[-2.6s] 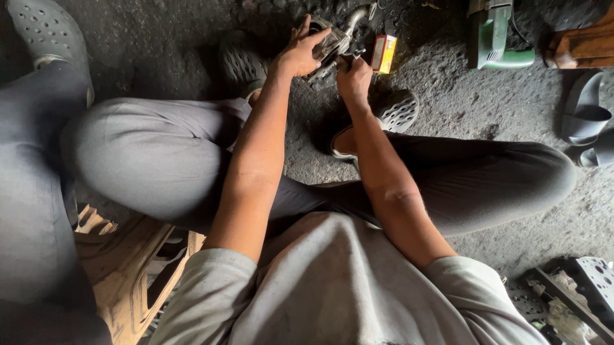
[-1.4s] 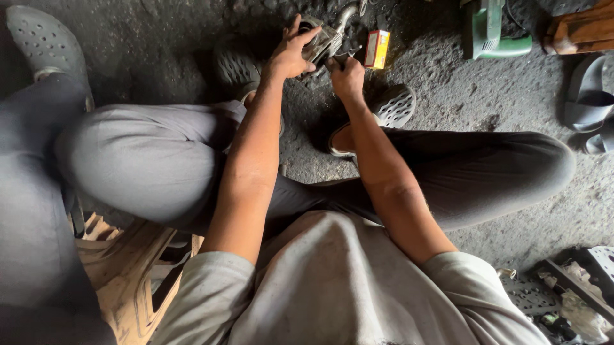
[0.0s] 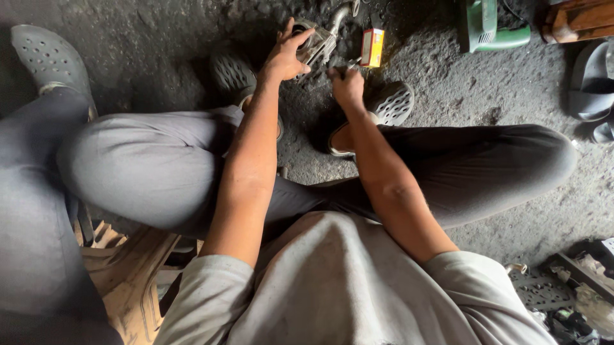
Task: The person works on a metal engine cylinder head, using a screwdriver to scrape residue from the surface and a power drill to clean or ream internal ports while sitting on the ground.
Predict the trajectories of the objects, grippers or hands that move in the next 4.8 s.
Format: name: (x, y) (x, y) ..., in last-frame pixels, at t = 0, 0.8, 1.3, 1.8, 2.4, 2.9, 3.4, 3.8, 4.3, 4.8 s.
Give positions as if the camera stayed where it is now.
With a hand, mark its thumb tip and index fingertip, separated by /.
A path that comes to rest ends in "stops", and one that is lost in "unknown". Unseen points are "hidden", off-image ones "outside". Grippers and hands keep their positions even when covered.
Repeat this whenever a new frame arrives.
metal engine cylinder head with intake pipe: (318, 43) (319, 46) (316, 45) (317, 45) (316, 47) (317, 49) (315, 55) (314, 38) (303, 30) (304, 47)
small flat metal scraper: (342, 69) (320, 69) (343, 67) (338, 66) (325, 65) (330, 67) (336, 86) stops
green-handled screwdriver: hidden hidden hidden hidden hidden hidden hidden outside outside (390, 1)
left hand: (308, 73)/(313, 29) (309, 73)/(313, 30) (307, 73)/(311, 30) (307, 76)/(312, 33) (306, 75)/(312, 33) (306, 74)/(312, 32) (311, 54)/(306, 27) (300, 32)/(293, 15) (281, 31)/(276, 19) outside
right hand: (332, 68)/(333, 68) (324, 86)/(319, 69) (335, 63)/(332, 66) (327, 62)/(325, 63) (321, 67)/(325, 67) (326, 74)/(329, 76) (344, 57)/(356, 55) outside outside (372, 29)/(394, 6)

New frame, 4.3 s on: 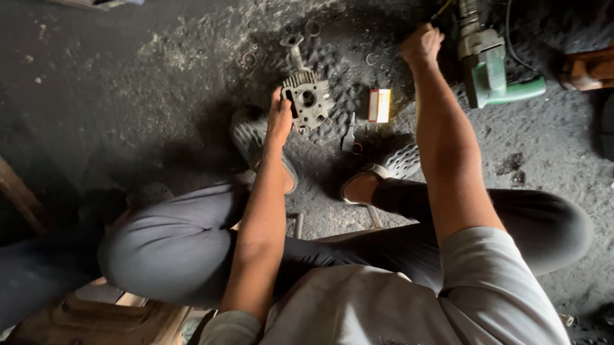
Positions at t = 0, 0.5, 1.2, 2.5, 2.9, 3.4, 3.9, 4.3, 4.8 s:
metal engine cylinder head with intake pipe: (307, 97) (308, 112) (314, 128) (311, 130) (311, 130) (310, 130) (310, 129) (310, 129) (313, 136)
green-handled screwdriver: (434, 19) (384, 80) (321, 187) (325, 169) (323, 170) (320, 172) (318, 167) (327, 162) (349, 167)
left hand: (286, 101)/(282, 88) (285, 74)/(275, 69) (300, 88)/(288, 88) (298, 92)/(293, 90) (298, 94)/(294, 91) (300, 93)/(294, 90) (298, 95)/(293, 93) (290, 97)/(285, 92) (294, 99)/(287, 96)
right hand: (409, 36)/(418, 28) (369, 102)/(389, 83) (322, 185)/(322, 177) (330, 169)/(328, 154) (325, 172)/(320, 160) (324, 172)/(320, 158) (322, 172)/(319, 161) (331, 169)/(325, 158) (344, 171)/(340, 151)

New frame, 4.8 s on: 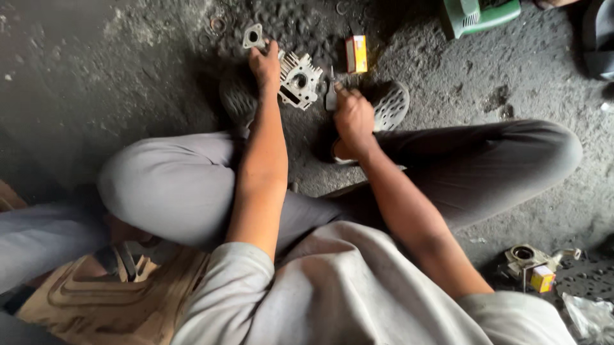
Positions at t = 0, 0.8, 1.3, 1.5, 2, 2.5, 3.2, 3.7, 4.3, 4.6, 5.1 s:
green-handled screwdriver: (341, 90) (315, 101) (318, 95) (312, 105) (319, 115) (326, 118) (322, 106) (321, 104) (323, 113) (324, 110) (327, 108)
left hand: (273, 40)/(266, 40) (271, 37)/(266, 37) (270, 38)/(263, 33) (270, 38)/(263, 34) (279, 46)/(280, 48) (290, 45)/(282, 41) (288, 46)/(283, 46) (287, 44)/(272, 41) (284, 42)/(278, 42) (281, 38)/(273, 40) (277, 37)/(257, 40)
right hand: (336, 98)/(329, 76) (318, 107)/(309, 95) (331, 111)/(319, 92) (314, 109)/(310, 100) (316, 110)/(313, 106) (320, 109)/(317, 108) (321, 104)/(323, 111) (325, 104)/(324, 96) (322, 99)/(323, 103) (320, 98)/(317, 98) (324, 99)/(318, 95)

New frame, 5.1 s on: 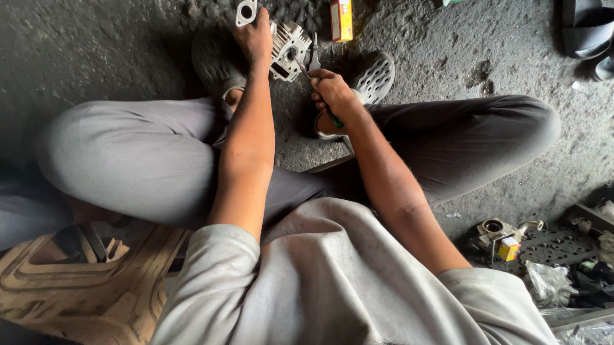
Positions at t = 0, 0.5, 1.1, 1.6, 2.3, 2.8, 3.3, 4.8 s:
metal engine cylinder head with intake pipe: (289, 52) (291, 52) (286, 49) (280, 39) (283, 38) (283, 39) (280, 41) (275, 40)
green-handled screwdriver: (316, 89) (303, 93) (298, 86) (290, 82) (280, 78) (286, 82) (292, 88) (295, 74)
left hand: (262, 10)/(240, 12) (265, 13)/(251, 16) (260, 10)/(262, 15) (247, 2)/(249, 10) (253, 9)/(244, 10) (253, 7)/(242, 9) (251, 5)/(250, 15) outside/(247, 1)
right hand: (313, 79)/(307, 75) (301, 83)/(298, 90) (295, 80)/(299, 90) (290, 73)/(291, 83) (280, 75)/(266, 80) (288, 70)/(284, 84) (288, 71)/(291, 76) (289, 71)/(297, 75)

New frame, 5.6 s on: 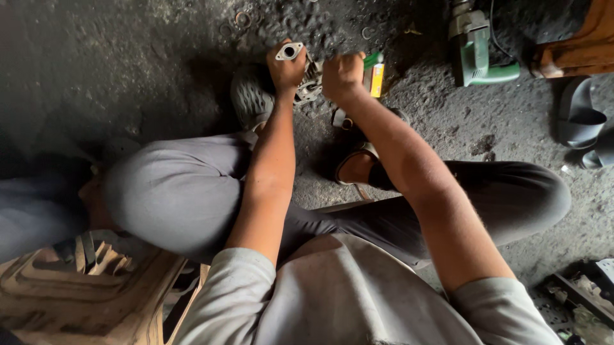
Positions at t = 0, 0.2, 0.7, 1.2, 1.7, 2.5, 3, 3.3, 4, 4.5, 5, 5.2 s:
green-handled screwdriver: (349, 66) (355, 65) (357, 73) (356, 83) (355, 86) (355, 79) (350, 65) (335, 63) (357, 85) (340, 106) (330, 109) (331, 108)
right hand: (332, 83)/(339, 81) (336, 85)/(342, 77) (342, 80)/(353, 82) (338, 89)/(349, 85) (336, 91)/(347, 92) (335, 84)/(345, 81) (337, 78)/(348, 79) (323, 79)/(326, 67) (342, 87)/(347, 81) (334, 104)/(339, 111) (328, 105)/(341, 115) (328, 106)/(334, 117)

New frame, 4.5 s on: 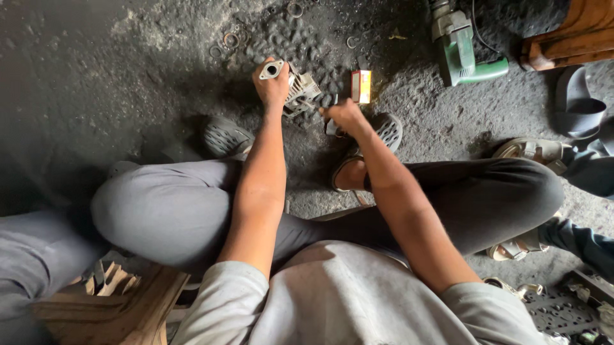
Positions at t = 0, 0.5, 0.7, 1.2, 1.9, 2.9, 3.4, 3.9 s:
green-handled screwdriver: (328, 112) (318, 115) (319, 115) (300, 113) (306, 122) (312, 111) stops
left hand: (285, 62)/(278, 67) (285, 60)/(279, 66) (287, 59)/(281, 65) (271, 72)/(271, 73) (274, 71)/(275, 71) (270, 61)/(272, 66) (275, 54)/(273, 59) (279, 52)/(275, 56)
right hand: (321, 110)/(328, 117) (315, 112)/(329, 121) (315, 113)/(324, 123) (296, 113)/(300, 114) (302, 120)/(306, 121) (309, 113)/(313, 117) (314, 118)/(314, 116) (310, 123)/(312, 123)

